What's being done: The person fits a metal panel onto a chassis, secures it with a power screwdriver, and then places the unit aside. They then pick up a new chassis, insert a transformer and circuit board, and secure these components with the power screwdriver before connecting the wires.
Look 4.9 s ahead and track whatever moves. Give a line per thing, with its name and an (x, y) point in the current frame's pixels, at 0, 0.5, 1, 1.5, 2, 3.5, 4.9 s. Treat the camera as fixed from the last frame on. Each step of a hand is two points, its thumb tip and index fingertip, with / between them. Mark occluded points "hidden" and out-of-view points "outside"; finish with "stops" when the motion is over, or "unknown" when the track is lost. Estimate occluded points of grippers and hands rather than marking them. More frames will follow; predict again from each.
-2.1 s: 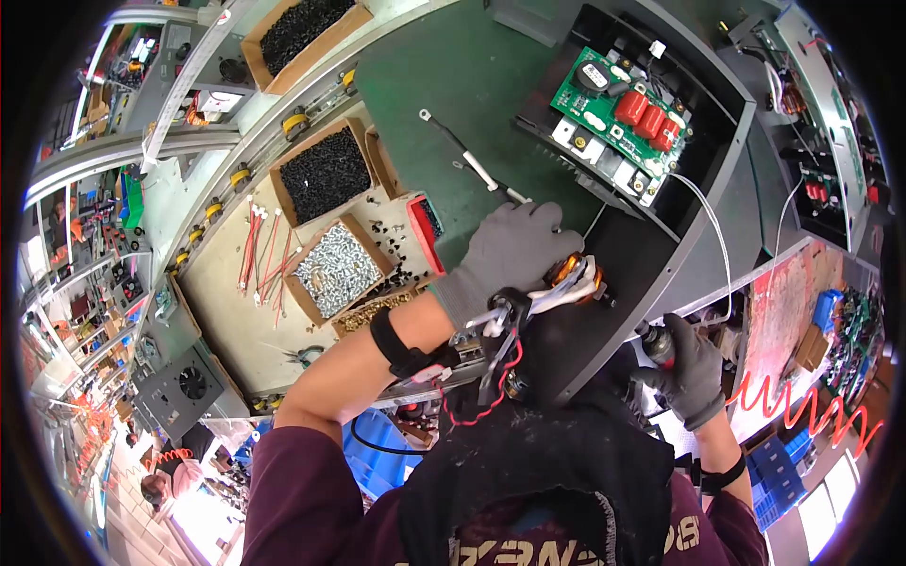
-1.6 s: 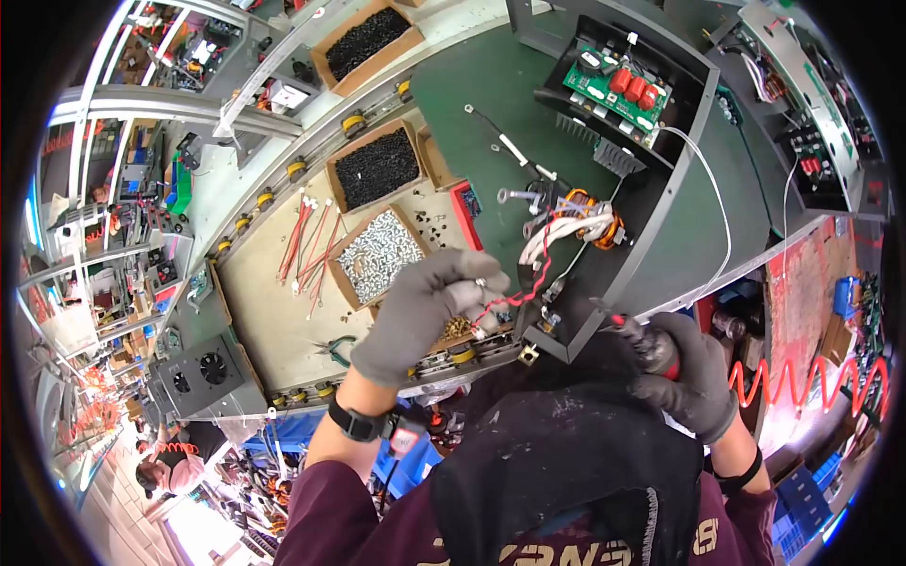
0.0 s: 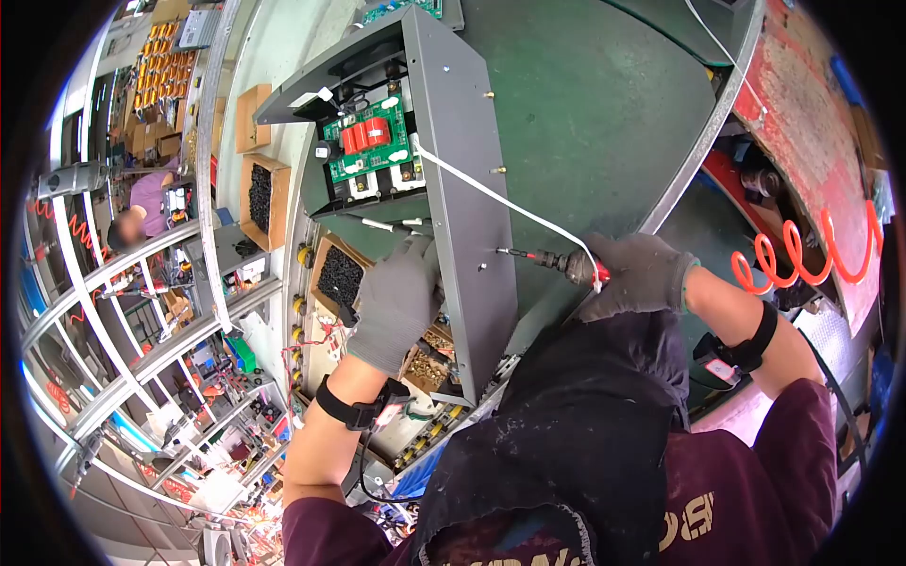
dark gray metal chassis with circuit board: (436, 198) (430, 200) (426, 199) (383, 201) (416, 172) (427, 191) (424, 199)
red pneumatic screwdriver: (590, 269) (584, 256) (582, 255) (806, 131) hidden hidden hidden
left hand: (435, 280)/(437, 246) (437, 282)/(441, 244) (436, 282)/(439, 240) (378, 386)/(365, 375) (430, 373)/(441, 363) (404, 352)/(434, 343) (408, 350)/(432, 344)
right hand: (590, 318)/(591, 254) (598, 282)/(586, 240) (597, 261)/(583, 231) (792, 131)/(805, 117) outside (320, 95)/(323, 116) (331, 111)/(339, 126)

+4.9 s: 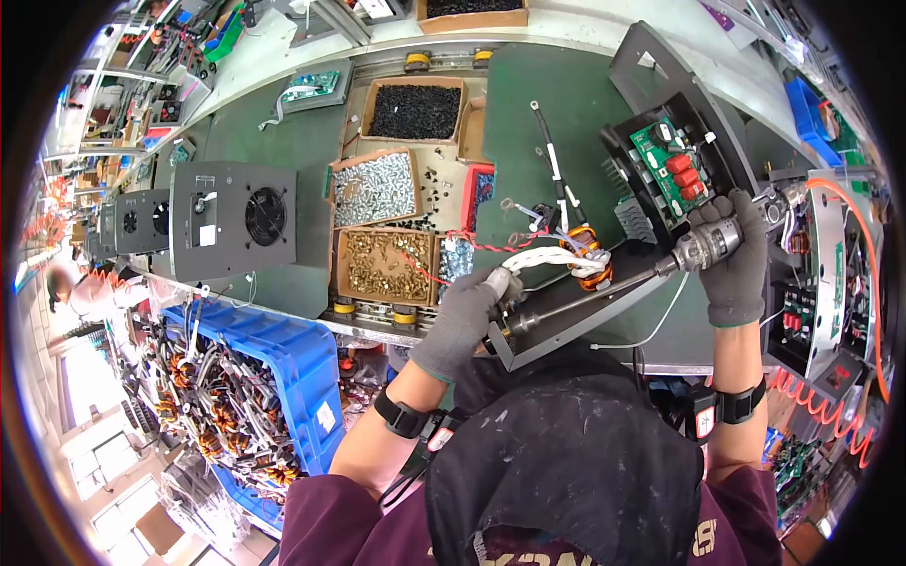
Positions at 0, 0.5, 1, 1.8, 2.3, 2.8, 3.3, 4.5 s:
dark gray metal chassis with circuit board: (644, 233) (650, 219) (638, 221) (656, 238) (653, 199) (653, 217) (652, 197) (652, 197)
left hand: (502, 272)/(519, 289) (513, 308)/(502, 292) (512, 305)/(504, 281) (517, 284)/(522, 289) (507, 249)/(512, 237) (522, 240)/(528, 227) (531, 248)/(540, 230) (530, 285)/(537, 271)

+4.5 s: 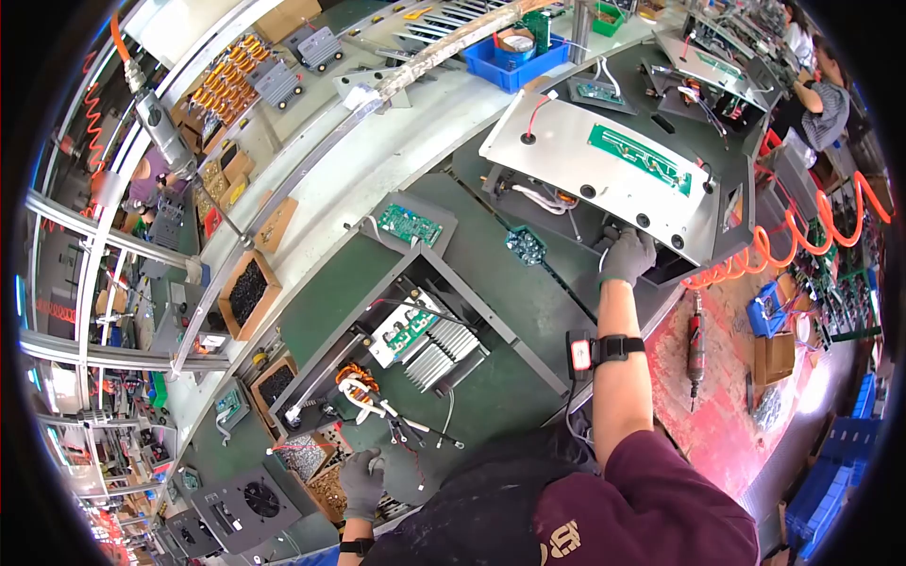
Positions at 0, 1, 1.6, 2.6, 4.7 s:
dark gray metal chassis with circuit board: (408, 333) (408, 333) (408, 333) (406, 348) (377, 350)
left hand: (380, 464)/(377, 453) (403, 479)/(399, 470) (389, 476)/(382, 468) (376, 480)/(374, 472) (331, 493)/(335, 488)
right hand: (634, 223)/(634, 216) (637, 239)/(634, 233) (664, 185)/(671, 169) (332, 356)/(337, 365) (691, 342)/(702, 337)

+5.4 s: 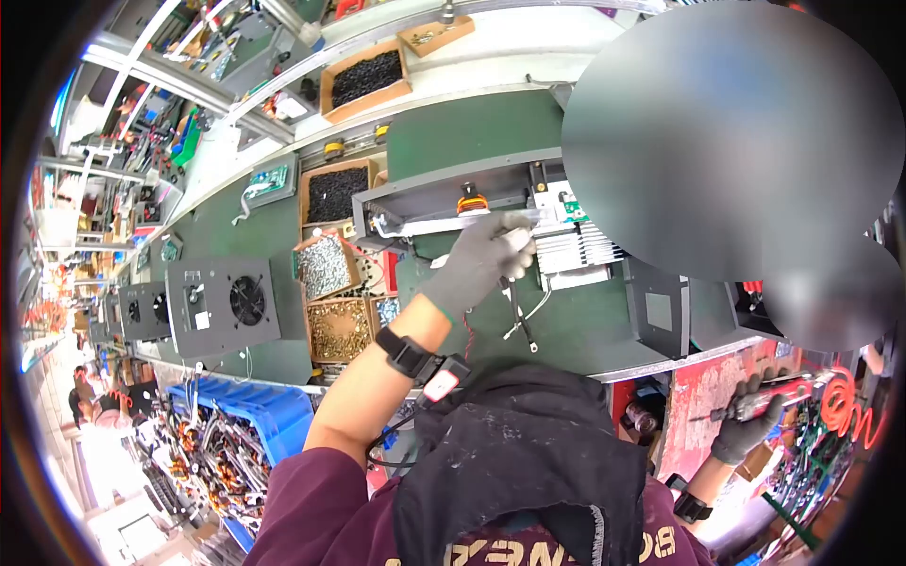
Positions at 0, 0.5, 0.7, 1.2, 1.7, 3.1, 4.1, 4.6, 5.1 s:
red pneumatic screwdriver: (772, 396) (676, 228) (642, 210) (634, 184) (593, 145) (620, 306) (671, 283) (654, 272) (663, 188)
white cable with black sleeve and ring terminal: (506, 282) (506, 282) (506, 282) (506, 282) (506, 282) (506, 282) (529, 298) (535, 293) (552, 228)
left hand: (522, 235)/(530, 228) (530, 230)/(546, 264) (527, 224)/(542, 261) (533, 204)/(546, 239) (530, 223)/(543, 247) (502, 275)/(522, 301) (503, 274)/(508, 270) (509, 270)/(519, 262) (531, 238)/(523, 227)
right hand: (778, 399)/(775, 371) (687, 226)/(684, 173) (631, 212)/(634, 161) (611, 174)/(621, 141) (541, 150)/(553, 123) (590, 321)/(601, 242) (647, 278)/(648, 239) (641, 261)/(641, 228) (627, 171)/(642, 143)

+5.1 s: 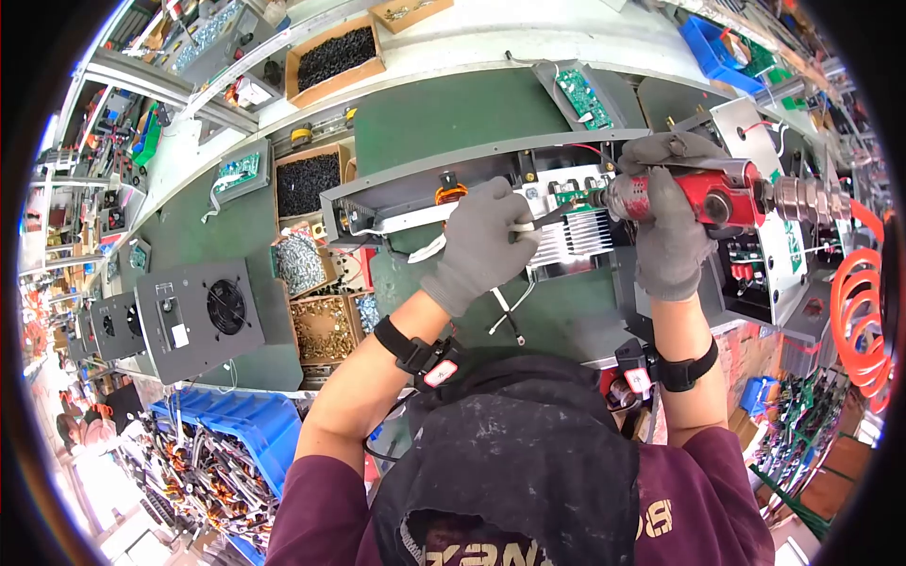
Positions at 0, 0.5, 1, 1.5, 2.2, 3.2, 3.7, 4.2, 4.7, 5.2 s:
red pneumatic screwdriver: (687, 195) (688, 187) (667, 174) (718, 262) (701, 391) (765, 323) (779, 259) (722, 204) (701, 168) (702, 180)
white cable with black sleeve and ring terminal: (545, 219) (550, 223) (563, 223) (557, 237) (557, 237) (557, 237) hidden hidden hidden hidden
white cable with black sleeve and ring terminal: (511, 321) (511, 321) (511, 321) (511, 321) hidden (591, 305) (573, 217) (590, 217) (595, 218) hidden
left hand: (528, 234)/(519, 222) (534, 241)/(533, 227) (534, 252)/(542, 238) (515, 240)/(532, 220) (527, 281)/(553, 266) (572, 302)/(572, 296) (549, 220)/(559, 226) (569, 239)/(571, 215) (560, 247)/(573, 225) (519, 282)/(526, 257)
right hand: (649, 174)/(666, 145) (661, 167)/(674, 134) (607, 165)/(624, 138) (687, 244)/(710, 182) (661, 404)/(704, 333) (773, 308)/(778, 272) (791, 243)/(791, 196) (687, 173)/(703, 154) (644, 153)/(664, 132) (668, 164)/(676, 130)

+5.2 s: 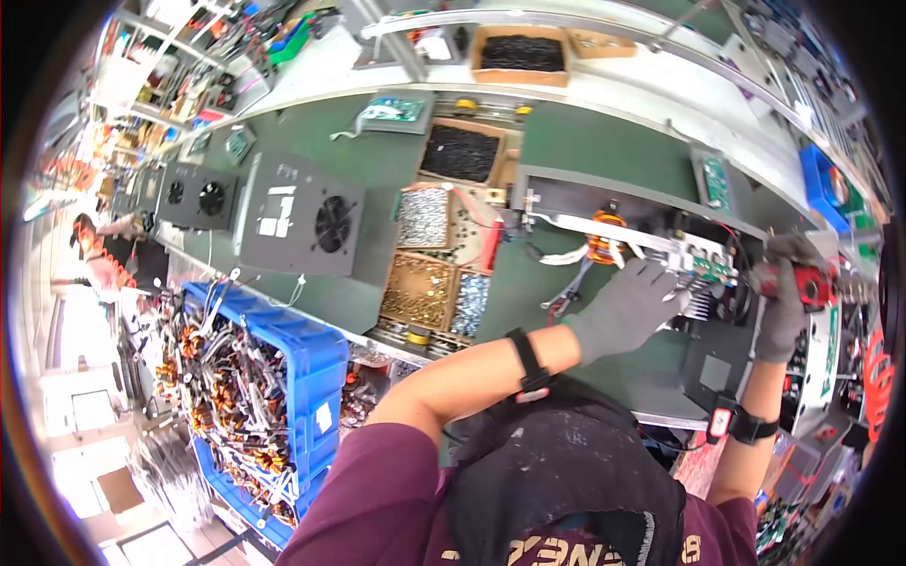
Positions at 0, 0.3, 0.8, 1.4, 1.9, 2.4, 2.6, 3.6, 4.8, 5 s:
red pneumatic screwdriver: (800, 283) (800, 288) (803, 292) (814, 291) (633, 293) (616, 300) (647, 279) (707, 249) (564, 161) (554, 166)
red wire with white connector: hidden (475, 180) (475, 180) (475, 180) (475, 180) (475, 180) (475, 180) (528, 217) (502, 217) (500, 221)
left hand: (652, 313)/(664, 295) (460, 254)/(462, 249) (514, 176)/(510, 166) (474, 177)/(471, 174) (476, 259)/(502, 279) (503, 270)/(528, 290) (482, 238)/(493, 245) (522, 241)/(531, 246) (504, 247)/(515, 258) (504, 248)/(514, 258)
right hand: (783, 263)/(794, 241) (791, 264)/(802, 248) (795, 266)/(804, 255) (816, 267)/(827, 247) (620, 301)/(667, 235) (590, 323)/(642, 248) (635, 281)/(674, 227) (693, 239)/(730, 200) (525, 163)/(538, 127) (510, 165)/(510, 138)

